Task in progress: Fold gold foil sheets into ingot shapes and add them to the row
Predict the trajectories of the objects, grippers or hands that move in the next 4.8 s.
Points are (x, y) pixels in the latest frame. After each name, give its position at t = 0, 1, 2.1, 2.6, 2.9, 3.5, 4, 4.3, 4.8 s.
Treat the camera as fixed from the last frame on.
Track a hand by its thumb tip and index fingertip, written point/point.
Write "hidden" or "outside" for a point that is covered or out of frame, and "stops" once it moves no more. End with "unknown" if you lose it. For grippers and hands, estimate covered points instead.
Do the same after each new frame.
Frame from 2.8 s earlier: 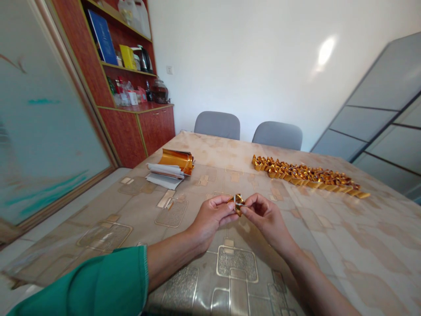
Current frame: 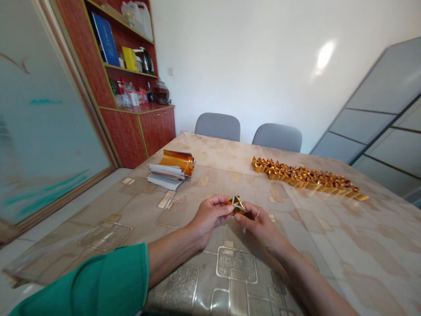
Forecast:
folded gold foil ingot: (237, 205) (239, 200) (245, 200) (246, 202) (246, 201) (246, 211) (249, 216) (249, 217) (248, 220)
left hand: (238, 209)/(231, 204) (241, 208)/(236, 209) (238, 207)/(238, 203) (236, 207)/(237, 208) (236, 207)/(237, 207) (244, 211)/(237, 213) (246, 219)/(239, 220) (247, 218)/(237, 218) (246, 219)/(245, 219)
right hand: (234, 215)/(237, 219) (241, 204)/(243, 214) (245, 206)/(249, 215) (242, 210)/(241, 210) (240, 209)/(239, 210) (257, 198)/(242, 206) (253, 210)/(245, 215) (248, 214)/(244, 219) (253, 211)/(249, 222)

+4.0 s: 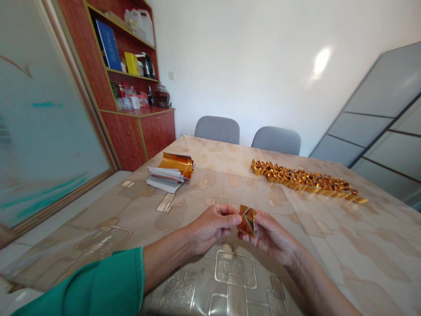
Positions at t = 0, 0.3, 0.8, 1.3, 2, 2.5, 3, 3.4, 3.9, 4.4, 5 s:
folded gold foil ingot: (247, 219) (248, 220) (247, 223) (250, 225) (249, 228) (249, 235) (241, 221) (240, 221) (241, 218) (240, 216) (242, 214)
left hand: (245, 222)/(238, 223) (245, 221)/(236, 221) (245, 222)/(244, 222) (246, 223)/(237, 223) (244, 223)/(248, 212) (244, 223)/(245, 224) (239, 213)/(236, 206) (243, 219)/(236, 210) (246, 221)/(236, 211) (243, 216)/(237, 207) (239, 208)/(237, 201)
right hand: (251, 213)/(243, 218) (247, 217)/(243, 223) (252, 214)/(247, 226) (252, 214)/(249, 220) (253, 214)/(249, 222) (251, 219)/(250, 228) (248, 212)/(242, 217) (246, 212)/(244, 221) (246, 211)/(247, 223) (246, 210)/(245, 217) (254, 218)/(243, 215)

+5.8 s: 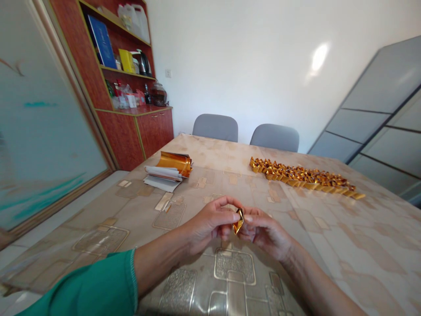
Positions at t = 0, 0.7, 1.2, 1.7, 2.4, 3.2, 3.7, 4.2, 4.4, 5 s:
folded gold foil ingot: (239, 220) (236, 222) (236, 221) (235, 218) (241, 214) (236, 204) (235, 203) (238, 206) (236, 206) (242, 201)
left hand: (245, 218)/(242, 210) (243, 227)/(240, 214) (238, 220)/(241, 212) (241, 214)/(238, 212) (237, 217)/(240, 203) (239, 212)/(237, 200) (239, 209)/(237, 198) (240, 211)/(237, 200) (241, 211)/(236, 201) (238, 209)/(232, 195)
right hand: (245, 219)/(239, 220) (241, 223)/(243, 224) (243, 221)/(245, 222) (243, 219)/(242, 218) (249, 214)/(248, 216) (243, 214)/(242, 210) (245, 213)/(238, 213) (241, 217)/(235, 208) (239, 217)/(232, 209) (246, 204)/(241, 203)

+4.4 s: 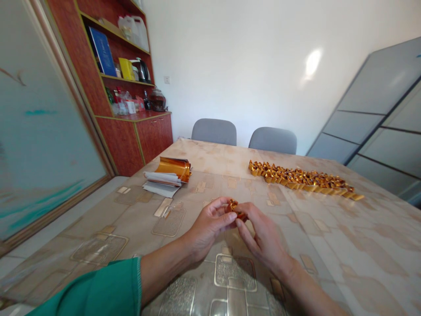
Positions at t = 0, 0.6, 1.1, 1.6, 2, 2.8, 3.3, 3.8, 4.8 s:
folded gold foil ingot: (236, 211) (241, 205) (264, 179) (264, 176) (264, 175) hidden hidden hidden hidden
gold foil sheet with white back: (174, 166) (174, 166) (174, 166) (174, 166) (174, 166) (174, 167) (172, 166) (167, 156) (238, 230)
left hand: (240, 215)/(235, 205) (237, 213)/(232, 199) (232, 221)/(233, 207) (232, 221)/(234, 208) (233, 212)/(234, 209) (165, 169)/(157, 167) (164, 169)/(156, 170) (154, 153)/(152, 153) (220, 240)/(216, 246)
right hand: (238, 222)/(231, 214) (245, 208)/(241, 207) (263, 182)/(264, 184) (264, 177)/(265, 178) (263, 176)/(263, 177) (251, 204)/(250, 209) (247, 206)/(246, 211) (247, 206)/(244, 205) (266, 250)/(251, 250)

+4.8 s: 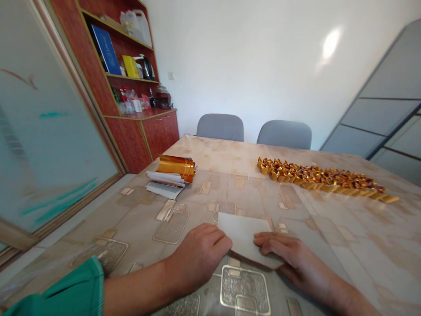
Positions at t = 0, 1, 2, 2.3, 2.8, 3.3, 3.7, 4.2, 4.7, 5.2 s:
gold foil sheet with white back: (247, 237) (244, 235) (241, 232) (243, 232) (247, 229) (245, 231) (242, 232) (242, 232) (242, 223) (242, 223)
left hand: (226, 248)/(223, 254) (225, 238)/(232, 217) (225, 230)/(230, 212) (230, 230)/(231, 228) (239, 243)/(248, 240) (232, 249)/(248, 245) (219, 248)/(233, 243) (213, 244)/(222, 244) (230, 260)/(231, 251) (230, 246)/(235, 246)
right hand: (279, 262)/(263, 261) (258, 232)/(264, 241) (257, 226)/(262, 234) (257, 227)/(261, 229) (255, 244)/(248, 241) (253, 268)/(247, 248) (265, 266)/(256, 253) (277, 261)/(264, 257) (243, 263)/(236, 246) (265, 231)/(264, 237)

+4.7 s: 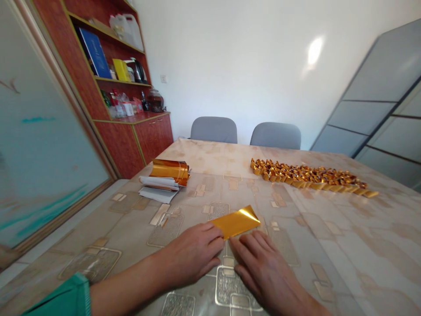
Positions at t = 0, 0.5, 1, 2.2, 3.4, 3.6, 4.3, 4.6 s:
gold foil sheet with white back: (236, 223) (236, 223) (236, 225) (239, 231) stops
left hand: (224, 260)/(226, 251) (224, 246)/(229, 247) (220, 240)/(230, 239) (219, 243)/(218, 242) (218, 233)/(222, 233) (218, 234)/(224, 236) (221, 249)/(227, 241) (199, 236)/(209, 231)
right hand: (238, 263)/(230, 247) (258, 230)/(257, 235) (236, 238)/(235, 241) (230, 244)/(233, 253) (231, 244)/(229, 249) (231, 244)/(229, 248) (232, 256)/(230, 257) (234, 269)/(228, 250)

